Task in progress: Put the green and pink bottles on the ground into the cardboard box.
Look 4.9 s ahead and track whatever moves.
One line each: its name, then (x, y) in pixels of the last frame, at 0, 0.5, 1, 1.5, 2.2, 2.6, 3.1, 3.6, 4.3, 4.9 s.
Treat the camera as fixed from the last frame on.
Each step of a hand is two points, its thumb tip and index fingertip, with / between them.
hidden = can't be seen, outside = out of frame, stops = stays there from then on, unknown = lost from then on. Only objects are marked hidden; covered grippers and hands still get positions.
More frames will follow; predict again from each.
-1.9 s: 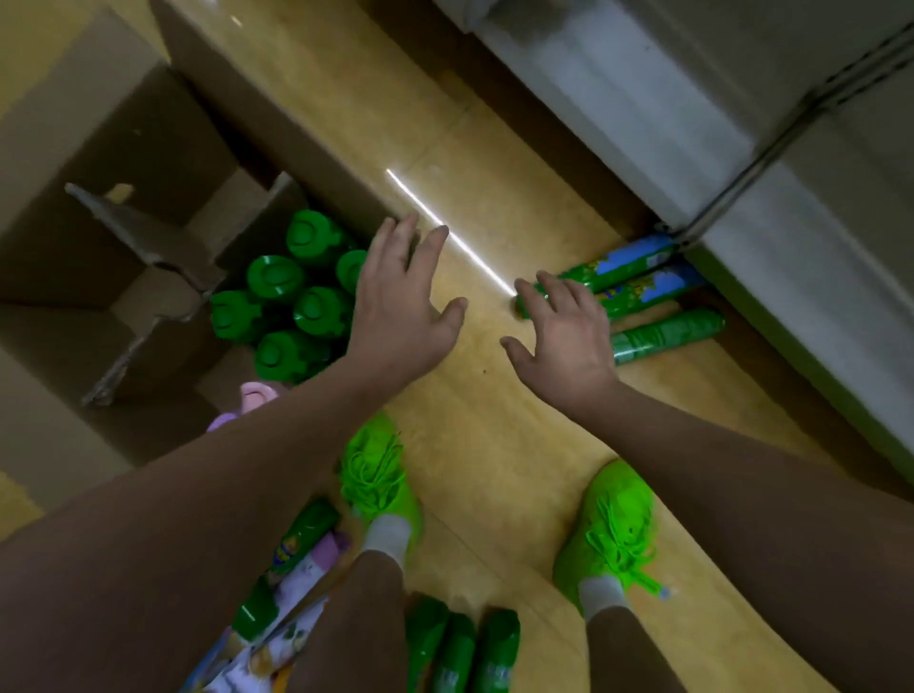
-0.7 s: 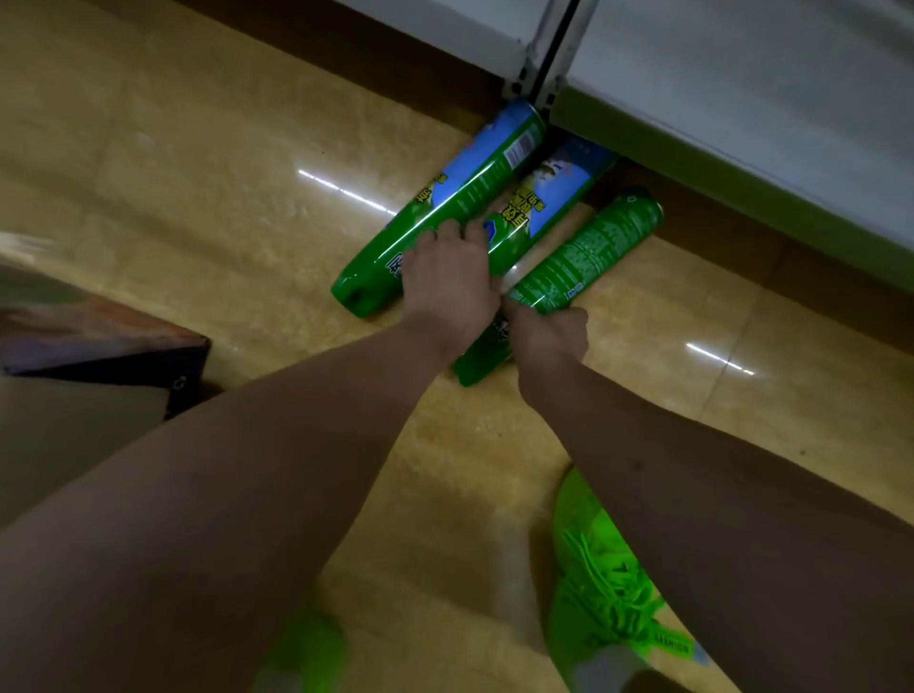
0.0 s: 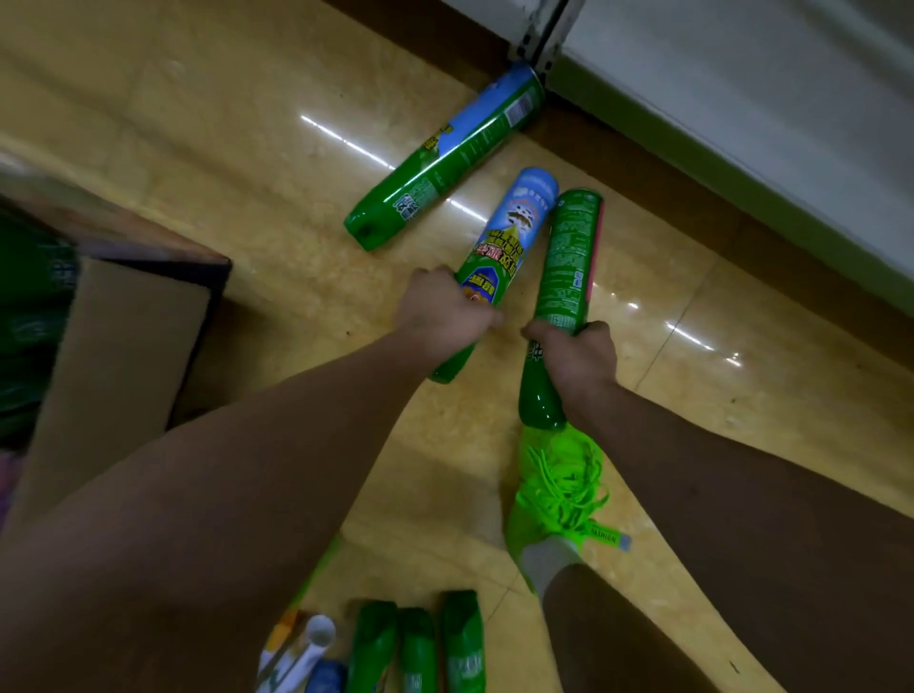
green spray can with blue label: (496, 267) (285, 134) hidden hidden outside outside outside outside stops
green spray can with pink label: (561, 303) (474, 218) outside hidden outside outside outside outside outside outside
left hand: (509, 316)/(461, 291) (358, 267)/(309, 242) outside unknown
right hand: (526, 324)/(566, 329) (430, 298)/(514, 267) outside unknown

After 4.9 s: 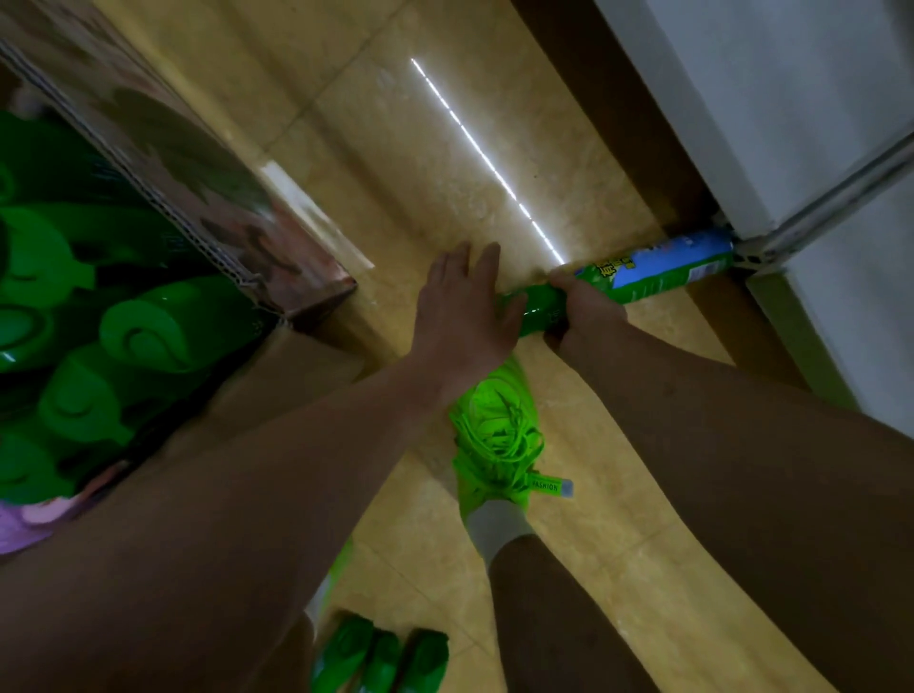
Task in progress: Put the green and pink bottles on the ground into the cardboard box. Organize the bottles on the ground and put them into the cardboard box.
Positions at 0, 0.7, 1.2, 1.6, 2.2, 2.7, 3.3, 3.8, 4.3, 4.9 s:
green spray can with blue label: (614, 281) (535, 226) outside outside outside outside outside outside stops
left hand: (519, 294)/(485, 244) (447, 157)/(368, 39) outside unknown
right hand: (536, 273)/(560, 285) (482, 225)/(516, 249) unknown

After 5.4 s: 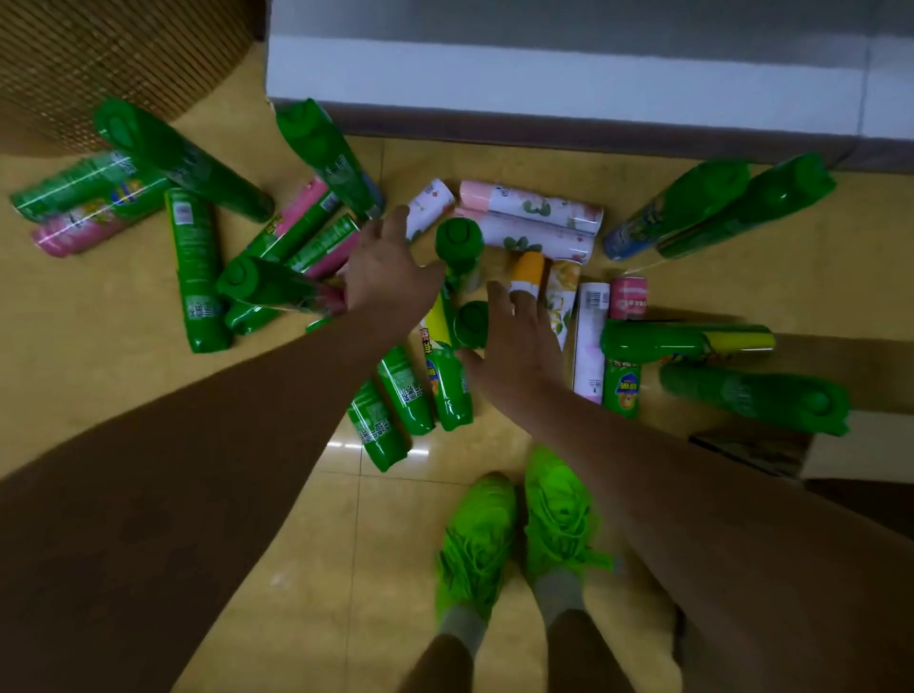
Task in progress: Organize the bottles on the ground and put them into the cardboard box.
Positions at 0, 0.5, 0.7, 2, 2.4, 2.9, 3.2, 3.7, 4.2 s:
green spray can with blue base: (458, 246) (469, 253) (466, 252) hidden outside outside outside outside outside
green spray can with blue base: (473, 323) (473, 335) (493, 339) outside outside outside outside outside outside
left hand: (440, 266)/(404, 216) (472, 270)/(472, 221) (473, 273)/(466, 219) unknown
right hand: (462, 345)/(494, 280) (479, 356)/(480, 306) (492, 363)/(500, 311) outside outside outside outside outside outside

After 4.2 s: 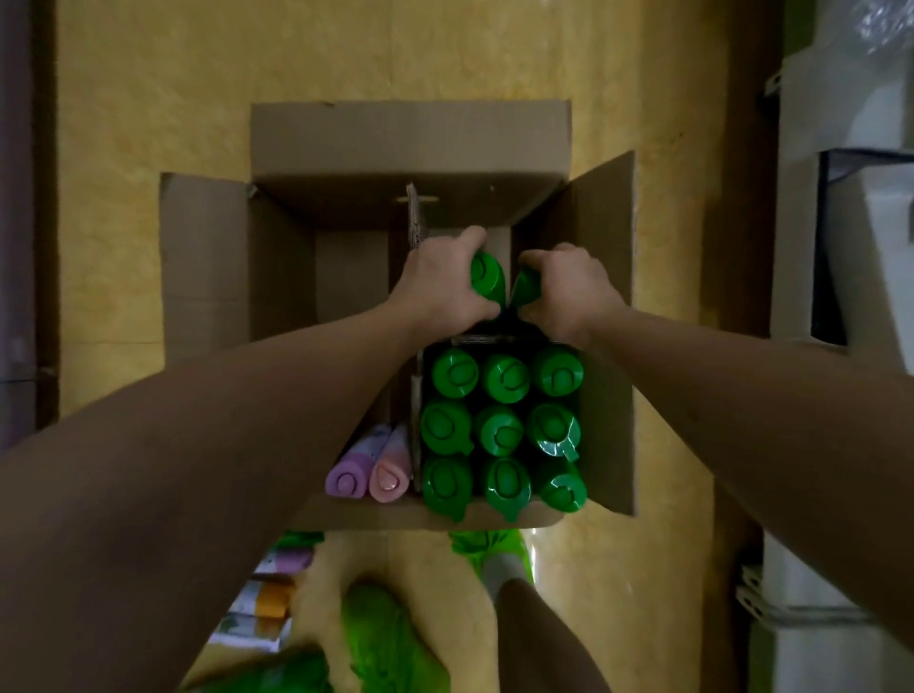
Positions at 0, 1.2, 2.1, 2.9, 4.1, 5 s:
green spray can with blue base: (487, 280) (503, 306) stops
green spray can with blue base: (526, 287) (553, 307) stops
green spray can with blue base: (39, 591) (39, 591) (39, 591) (31, 589) (18, 628) outside
green spray can: (180, 536) (180, 536) (180, 536) (160, 544) (114, 596) outside
left hand: (503, 312)/(486, 257) (277, 342)/(221, 298) outside outside outside outside
right hand: (523, 308)/(523, 256) (331, 359)/(316, 288) (96, 690)/(46, 624) (156, 584)/(124, 540) (125, 590)/(88, 562) outside

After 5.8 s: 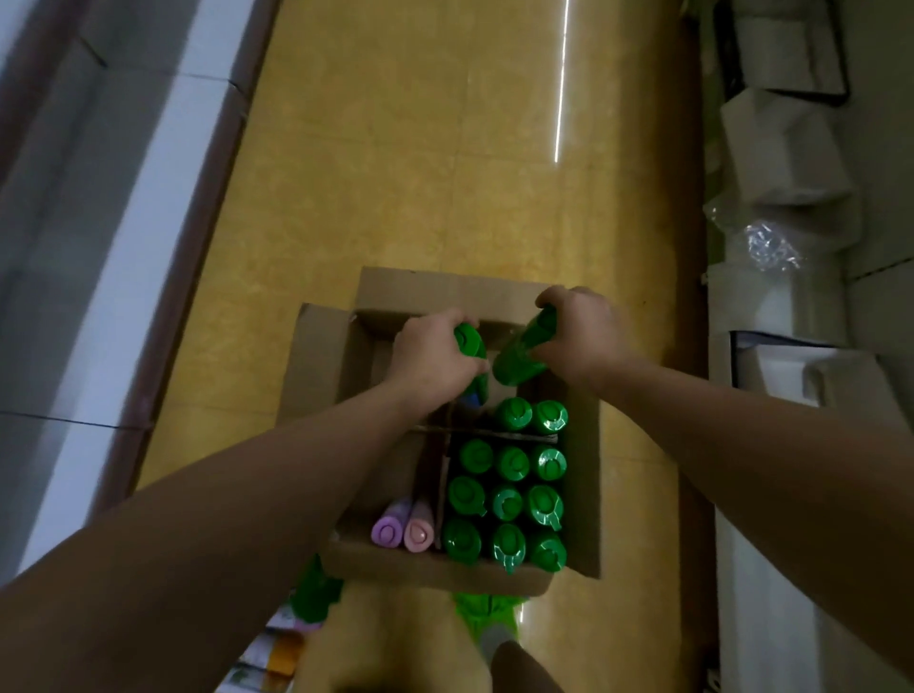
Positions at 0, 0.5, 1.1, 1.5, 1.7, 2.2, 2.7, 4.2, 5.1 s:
green spray can with blue base: (473, 359) (490, 380) (488, 408) (484, 410) (483, 408) hidden hidden hidden hidden
green spray can: (526, 347) (523, 366) (523, 383) (520, 385) (520, 384) (552, 381) stops
left hand: (493, 362)/(479, 323) (500, 396)/(498, 362) (488, 426)/(494, 392) (495, 437)/(486, 383) (494, 422)/(485, 379) (403, 441)/(379, 406) (248, 657)/(212, 639) outside outside
right hand: (540, 350)/(541, 297) (530, 370)/(528, 349) (533, 384)/(536, 373) (533, 387)/(536, 377) (522, 385)/(533, 375) (405, 426)/(408, 392) (257, 624)/(244, 583) outside outside

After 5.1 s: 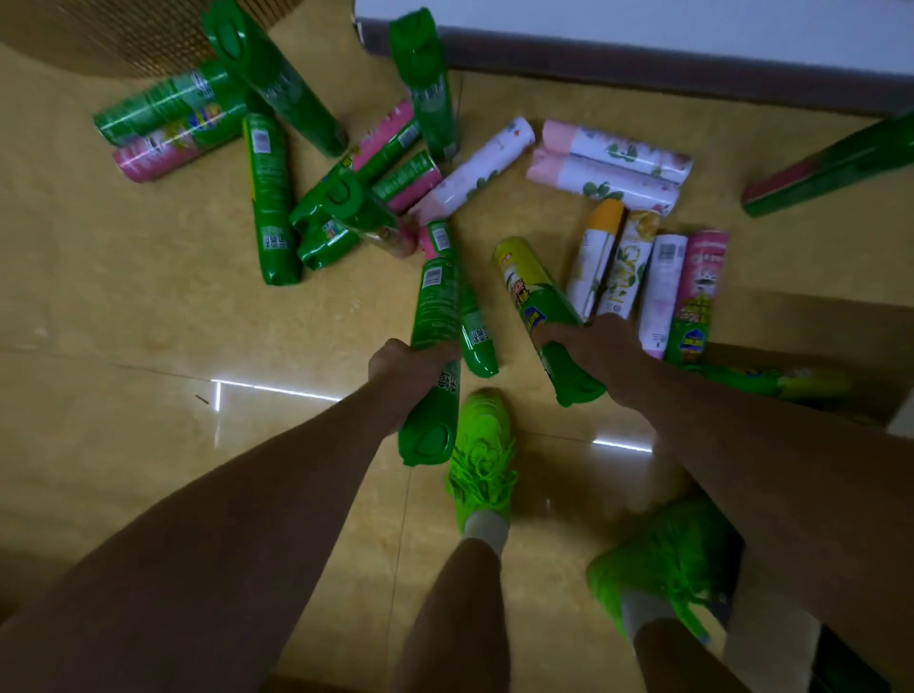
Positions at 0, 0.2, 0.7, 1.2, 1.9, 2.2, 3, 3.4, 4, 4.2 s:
green spray can with barcode: (433, 357) (463, 346) (897, 305) outside outside outside outside outside stops
green spray can with yellow label: (548, 320) (609, 314) outside hidden outside outside outside outside outside outside
left hand: (460, 343)/(424, 359) (498, 328)/(451, 342) outside/(843, 304) outside outside outside outside outside outside outside
right hand: (535, 331)/(567, 343) (581, 321)/(611, 332) outside outside outside outside outside outside outside outside

